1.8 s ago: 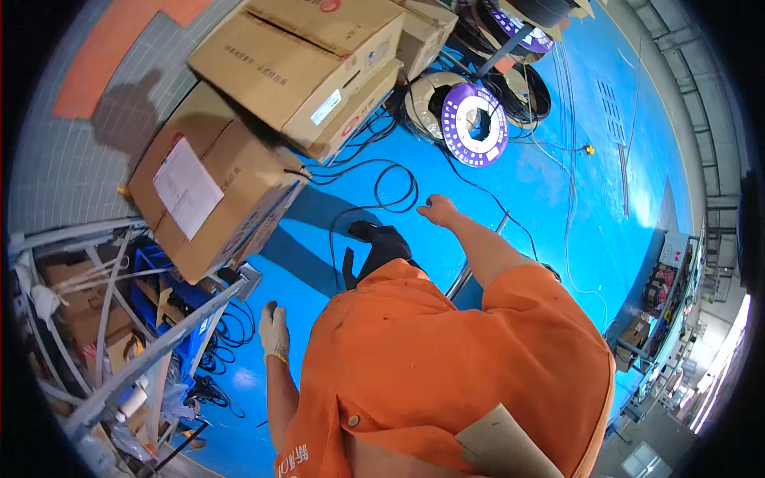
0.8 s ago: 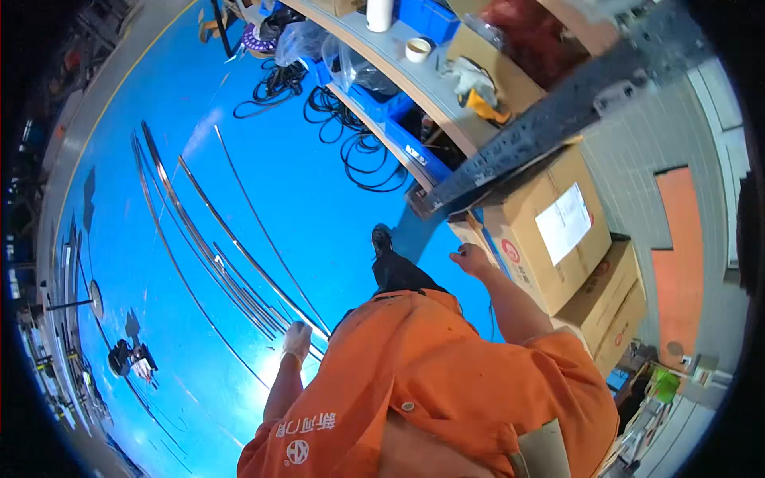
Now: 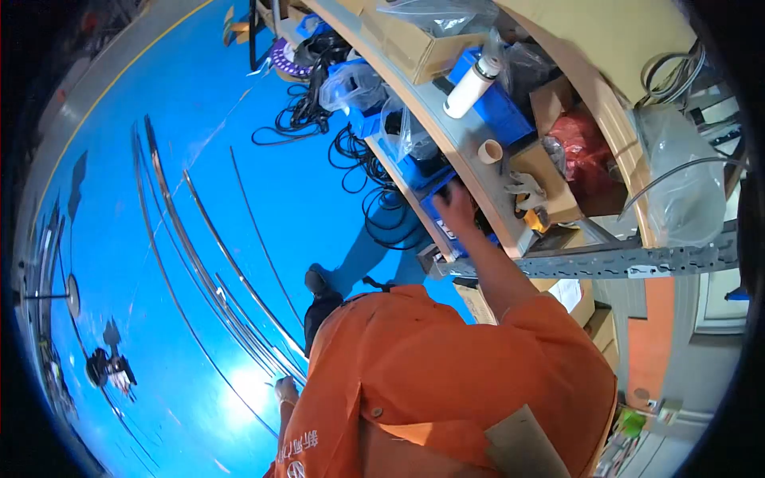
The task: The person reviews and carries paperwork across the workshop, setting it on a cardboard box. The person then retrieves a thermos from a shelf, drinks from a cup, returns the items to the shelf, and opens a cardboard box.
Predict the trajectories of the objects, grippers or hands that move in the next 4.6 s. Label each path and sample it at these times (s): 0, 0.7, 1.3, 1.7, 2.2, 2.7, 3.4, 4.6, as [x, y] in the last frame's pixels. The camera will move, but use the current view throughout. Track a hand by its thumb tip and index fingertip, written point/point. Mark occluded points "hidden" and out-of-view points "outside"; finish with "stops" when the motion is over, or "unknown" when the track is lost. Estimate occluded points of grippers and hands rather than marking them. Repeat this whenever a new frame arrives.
paper cup: [490, 152] [500, 141] [493, 47] [476, 44] [471, 53] [471, 53] [488, 43] [484, 67]
left hand: [287, 377]/[288, 380] [263, 276]/[263, 278] [260, 278]/[263, 280] [263, 293]/[265, 296] [262, 284]/[264, 286] [257, 279]/[260, 282] [260, 278]/[262, 280] [265, 285]/[266, 288]
right hand: [434, 199]/[446, 189] [486, 140]/[509, 137] [487, 60]/[499, 34] [473, 55]/[479, 28] [468, 65]/[482, 40] [467, 65]/[480, 39] [477, 56]/[490, 31] [481, 70]/[486, 50]

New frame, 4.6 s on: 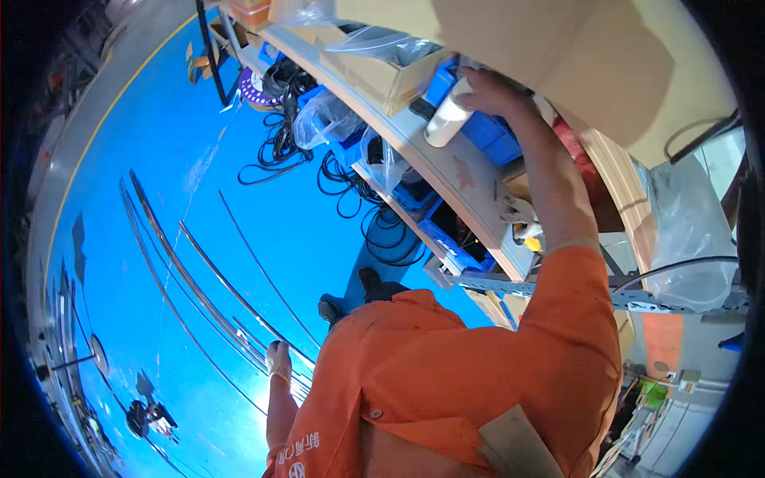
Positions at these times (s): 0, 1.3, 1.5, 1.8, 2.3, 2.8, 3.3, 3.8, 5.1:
large cardboard box with loose flaps: hidden [597, 348] [597, 348] [597, 348] [597, 348] [598, 350] [600, 343] [596, 347] [590, 364]
left hand: [282, 344]/[283, 343] [373, 271]/[363, 267] [454, 334]/[449, 325] [515, 379]/[511, 369] [582, 386]/[583, 379] [597, 389]/[596, 383] [623, 384]/[625, 382] [608, 366]/[608, 359] [617, 397]/[619, 393]
right hand: [459, 98]/[463, 69] [459, 395]/[459, 398] [463, 421]/[462, 423] [462, 444]/[456, 445] [502, 445]/[495, 448] [561, 424]/[557, 426] [602, 373]/[608, 368] [632, 397]/[638, 391] [634, 397]/[637, 394]

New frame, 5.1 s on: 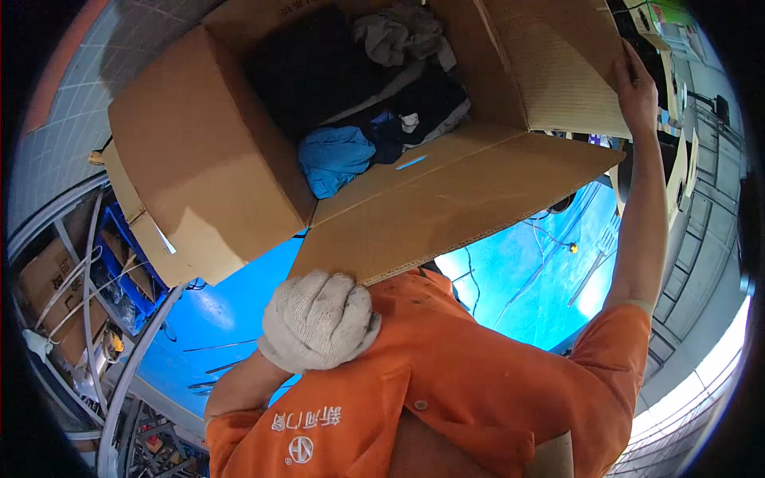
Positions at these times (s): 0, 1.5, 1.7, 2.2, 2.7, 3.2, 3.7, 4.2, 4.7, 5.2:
large cardboard box with loose flaps: [359, 131] [353, 62] stops
left hand: [369, 304]/[361, 292] [172, 244]/[156, 235] [178, 220]/[162, 208] [196, 286]/[182, 280] [229, 347]/[236, 343] [209, 367]/[215, 361] [237, 364]/[235, 355] [358, 383]/[352, 370] [426, 341]/[418, 329] [518, 348]/[514, 337]
right hand: [617, 62]/[620, 43] [447, 228]/[439, 233] [405, 277]/[418, 276] [387, 260]/[397, 252] [316, 282]/[329, 270] [240, 370]/[241, 355] [403, 395]/[404, 390] [374, 407]/[372, 405] [421, 399]/[418, 397] [486, 393]/[481, 391]

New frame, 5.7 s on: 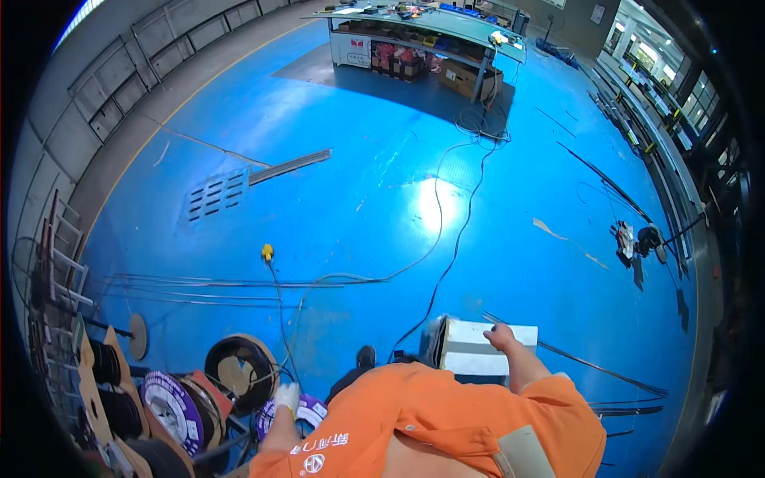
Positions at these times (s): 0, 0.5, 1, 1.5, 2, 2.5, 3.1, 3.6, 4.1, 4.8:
left hand: [295, 384]/[295, 390] [325, 208]/[319, 213] [314, 185]/[308, 195] [364, 82]/[360, 88] [344, 90]/[339, 98] [376, 50]/[373, 55] [386, 39]/[382, 43] [396, 37]/[393, 41] [413, 32]/[410, 35] [432, 45]/[430, 48]
right hand: [482, 333]/[490, 337] [455, 247]/[459, 254] [456, 165]/[459, 171] [446, 127]/[450, 133] [446, 82]/[448, 87] [445, 70]/[449, 75] [450, 55]/[453, 59] [449, 51]/[452, 55] [445, 38]/[448, 42] [446, 73]/[446, 79]

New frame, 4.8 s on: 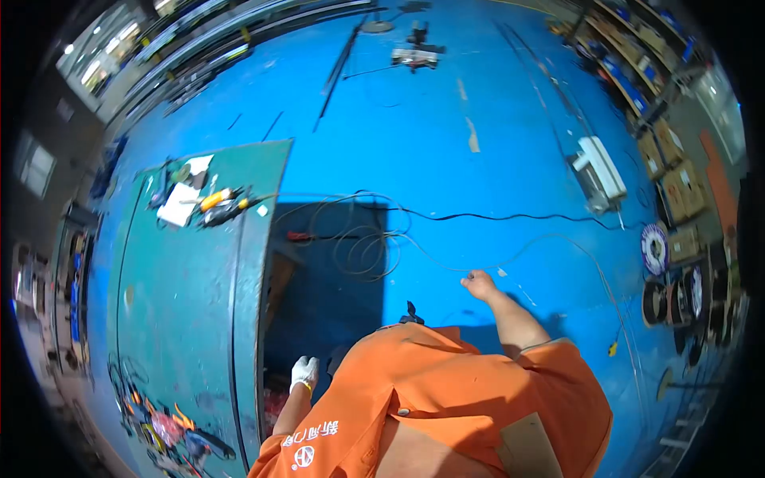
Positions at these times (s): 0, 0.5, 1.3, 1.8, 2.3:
left hand: [311, 360]/[309, 363] [386, 238]/[382, 241] [475, 133]/[467, 138] [497, 115]/[490, 121] [531, 82]/[525, 86]
right hand: [462, 284]/[468, 281] [515, 320]/[517, 328] [551, 216]/[554, 224] [590, 115]/[592, 118] [590, 104]/[592, 109]

